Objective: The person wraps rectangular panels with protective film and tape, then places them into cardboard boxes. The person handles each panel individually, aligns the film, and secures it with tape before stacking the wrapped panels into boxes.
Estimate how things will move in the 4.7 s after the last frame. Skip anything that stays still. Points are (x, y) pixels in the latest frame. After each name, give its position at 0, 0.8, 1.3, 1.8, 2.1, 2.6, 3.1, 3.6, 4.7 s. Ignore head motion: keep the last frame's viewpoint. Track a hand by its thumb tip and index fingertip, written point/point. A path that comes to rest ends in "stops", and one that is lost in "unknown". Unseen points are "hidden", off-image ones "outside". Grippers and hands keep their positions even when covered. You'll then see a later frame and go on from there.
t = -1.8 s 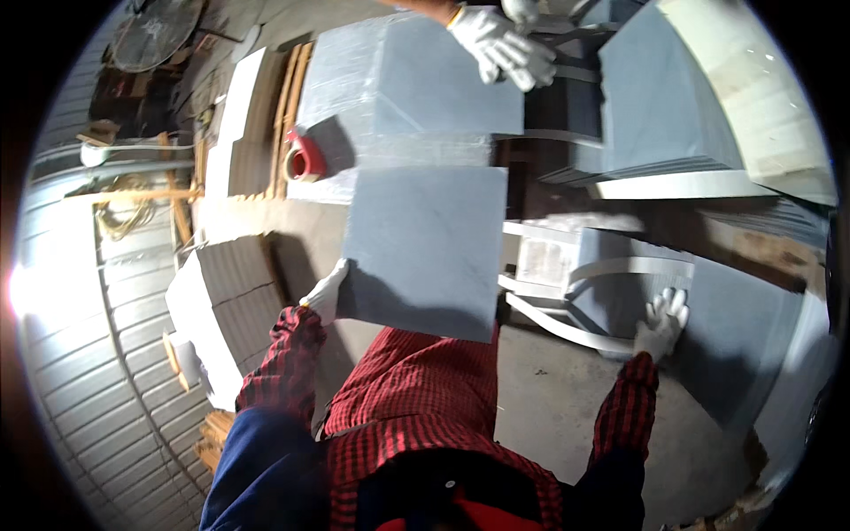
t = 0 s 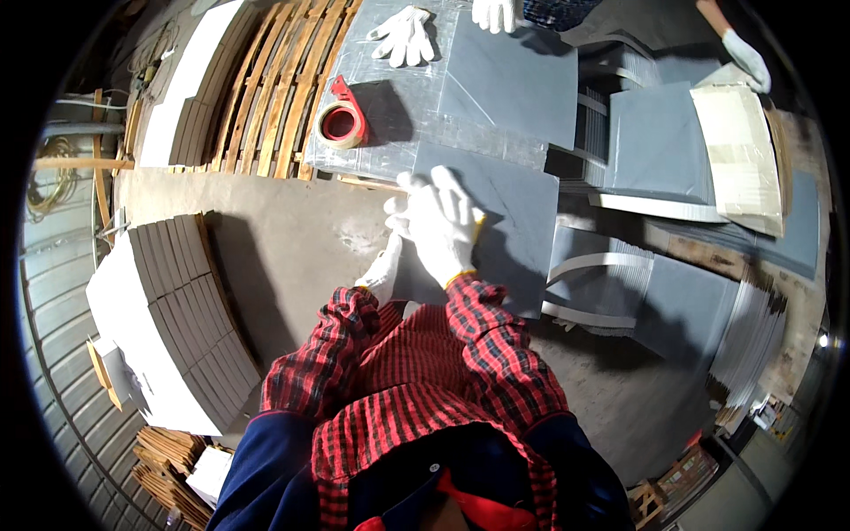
grey square stone tile: (481, 228) (478, 226) (468, 226) (471, 234) (474, 236) (477, 235) (481, 231) (526, 195) (524, 155)
loose white work glove: (425, 210) (429, 287) (522, 268) (633, 312) (631, 312) (631, 312) (631, 312) (631, 312) hidden
left hand: (396, 230)/(406, 242) (403, 236)/(419, 254) (396, 223)/(405, 239) (392, 228)/(404, 246) (398, 237)/(407, 251) (399, 241)/(406, 257) (411, 251)/(407, 263) (428, 195)/(423, 173) (419, 97)/(428, 132)
right hand: (428, 214)/(426, 201) (430, 302)/(422, 284) (535, 278)/(529, 268) (621, 285)/(624, 280) (520, 255)/(537, 222) (535, 205)/(546, 190) (552, 281)/(547, 266) (615, 228)/(606, 200) (622, 159)/(597, 157)

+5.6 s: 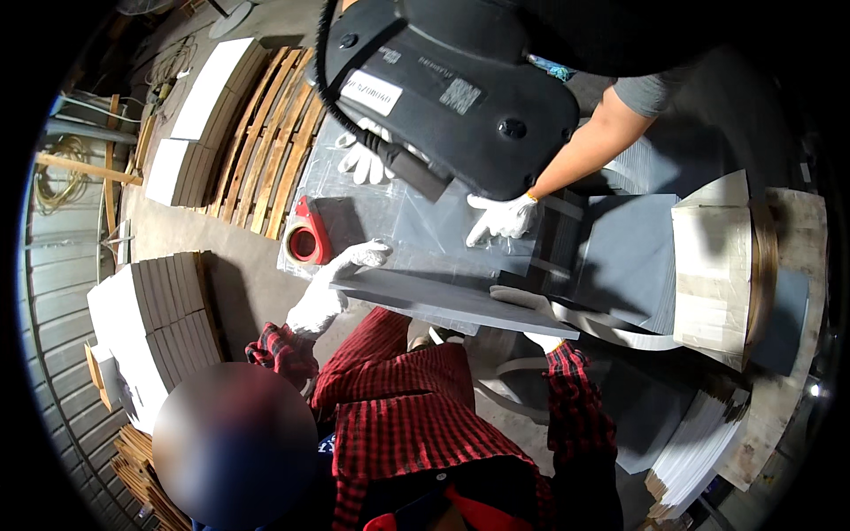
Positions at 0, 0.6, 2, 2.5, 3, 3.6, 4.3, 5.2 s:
grey square stone tile: (449, 303) (508, 355) (555, 365) (514, 242) (496, 204) (492, 198) (480, 195) (479, 195)
left hand: (342, 291)/(383, 266) (469, 213)/(485, 245) (418, 261)/(429, 231) (418, 264)/(424, 232) (411, 258)/(411, 234) (403, 254)/(398, 231) (402, 261)/(398, 220) (399, 251)/(400, 204)
right hand: (507, 313)/(496, 294) (517, 433)/(525, 413) (574, 429)/(577, 410) (563, 305)/(560, 291) (567, 240)/(561, 237) (555, 231)/(549, 225) (552, 251)/(572, 220) (513, 282)/(542, 248)

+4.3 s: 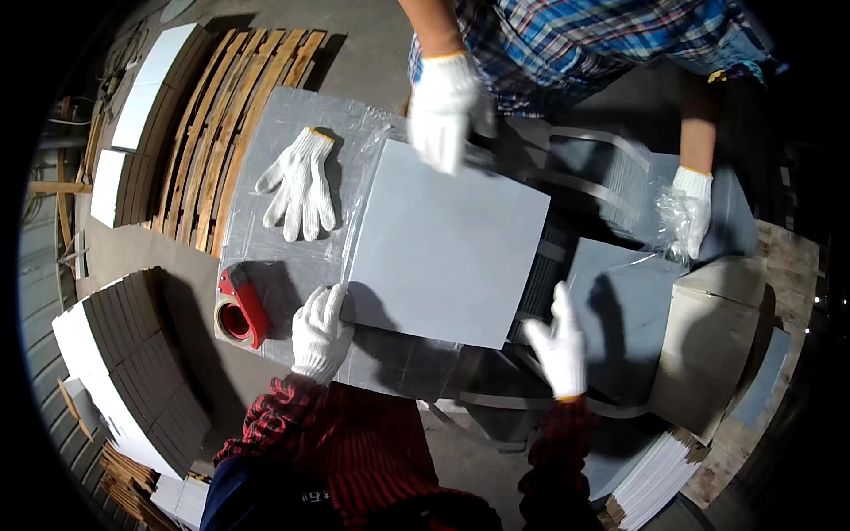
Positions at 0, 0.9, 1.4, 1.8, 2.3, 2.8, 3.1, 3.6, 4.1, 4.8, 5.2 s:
grey square stone tile: (445, 246) (444, 242) (466, 266) (473, 281) stops
loose white work glove: hidden (539, 441) (539, 441) (539, 441) (543, 435) (550, 408) (514, 418) (515, 407) (491, 428) (467, 388) (485, 437)
white packing strap: hidden hidden (520, 388) (520, 388) (520, 388) (520, 388) (511, 422) (540, 432) (529, 431) stops
white packing strap: hidden hidden (485, 445) (485, 445) (485, 445) (485, 445) (485, 445) (485, 445) (485, 445) (485, 445) (465, 497)
left hand: (348, 328)/(340, 284) (345, 310)/(342, 256) (350, 312)/(350, 263) (437, 400)/(451, 374) (443, 393)/(454, 375) (452, 386)/(473, 375) (464, 387)/(480, 375) (460, 382)/(471, 365) (432, 374)/(445, 360) (409, 371)/(425, 361) (410, 365)/(421, 345)
right hand: (530, 326)/(559, 287) (480, 339)/(517, 305) (474, 364)/(506, 343) (503, 450)/(522, 442) (535, 442)/(544, 437) (551, 416)/(554, 407) (514, 420)/(516, 411) (513, 414)/(516, 408) (488, 424)/(484, 414) (462, 389)/(464, 386) (479, 432)/(478, 420)

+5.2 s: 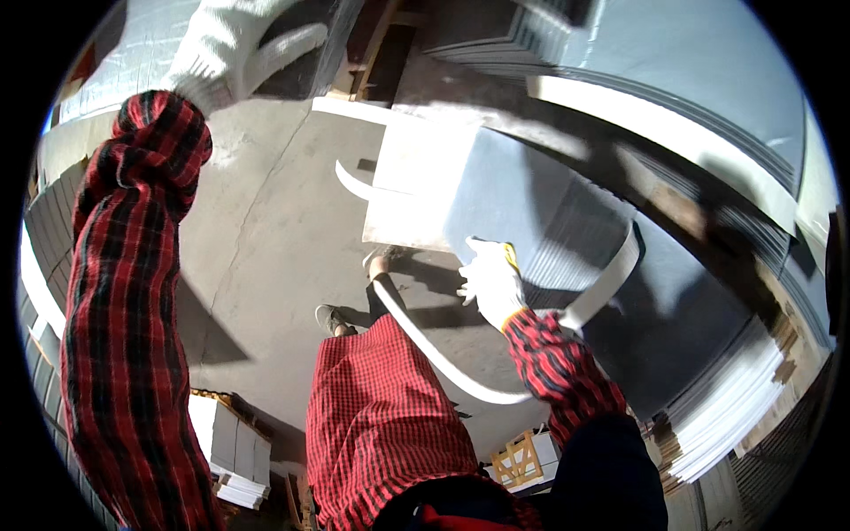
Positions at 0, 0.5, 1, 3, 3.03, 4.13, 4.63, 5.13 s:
grey square stone tile: (505, 206) (505, 206) (505, 206) (477, 288) (479, 302) (500, 425) (561, 430) (293, 309)
loose white work glove: (486, 269) (581, 271) (595, 278) stops
white packing strap: (458, 377) (484, 432) (430, 512) (430, 512) (430, 512) hidden hidden hidden
left hand: (306, 35)/outside (300, 39)/outside (316, 55)/(338, 2) (412, 228)/(424, 149) (422, 255)/(436, 172) (442, 118)/(443, 114) (383, 161)/(427, 187) (97, 129)/(191, 60)
right hand: (476, 262)/(474, 243) (558, 270)/(596, 243) (548, 184)/(569, 167) (486, 381)/(494, 351) (488, 400)/(496, 367) outside outside/(525, 530) (428, 519)/(454, 489)

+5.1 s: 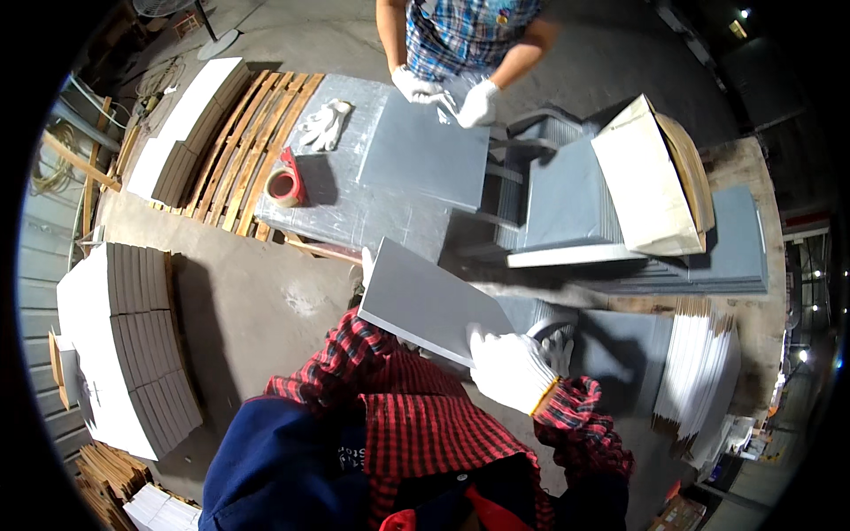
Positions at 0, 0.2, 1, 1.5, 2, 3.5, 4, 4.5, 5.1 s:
grey square stone tile: (432, 305) (408, 276) (414, 262) (410, 275) (423, 301) (437, 303) (455, 282) (439, 243) (427, 212)
left hand: (372, 239)/(412, 238) (351, 219)/(375, 222) (349, 229)/(363, 238) (344, 251)/(352, 255) (355, 256)/(365, 268) (388, 149)/(413, 134) (380, 174)/(391, 149) (378, 186)/(387, 162) (373, 188)/(381, 165)
right hand: (478, 357)/(483, 334) (452, 317)/(451, 289) (474, 307)/(470, 304) (430, 284)/(413, 279) (428, 349)/(415, 332) (448, 365)/(425, 350) (462, 354)/(460, 337) (460, 308)/(453, 296) (443, 256)/(436, 250)

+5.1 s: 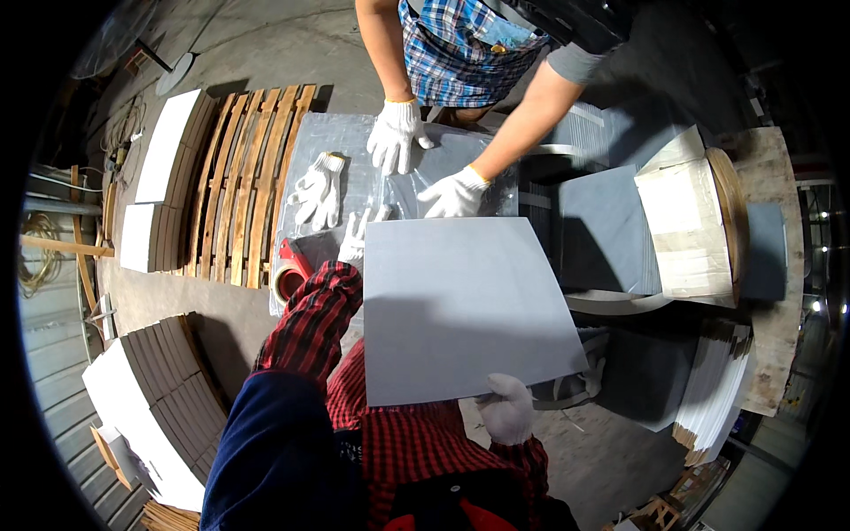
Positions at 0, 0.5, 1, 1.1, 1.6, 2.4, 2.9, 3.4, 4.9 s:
grey square stone tile: (467, 308) (454, 256) (458, 204) (461, 199) (453, 194) (453, 201) (459, 199) (461, 208) (461, 208)
loose white work glove: (592, 375) (592, 375) (592, 375) (592, 375) (592, 375) (592, 375) (592, 375) (592, 375) (654, 337)
left hand: (392, 249)/(395, 220) (387, 255)/(390, 230) (381, 266)/(387, 242) (383, 270)/(389, 243) (387, 270)/(388, 239) (384, 258)/(364, 238) (366, 266)/(355, 234) (357, 263)/(349, 229) (466, 429)/(462, 417)
right hand: (496, 379)/(489, 374) (473, 325)/(468, 320) (466, 284)/(464, 276) (468, 277)/(464, 270) (457, 266)/(450, 266) (497, 268)/(512, 257) (498, 269)/(502, 265) (500, 316)/(522, 299) (651, 339)/(651, 323)

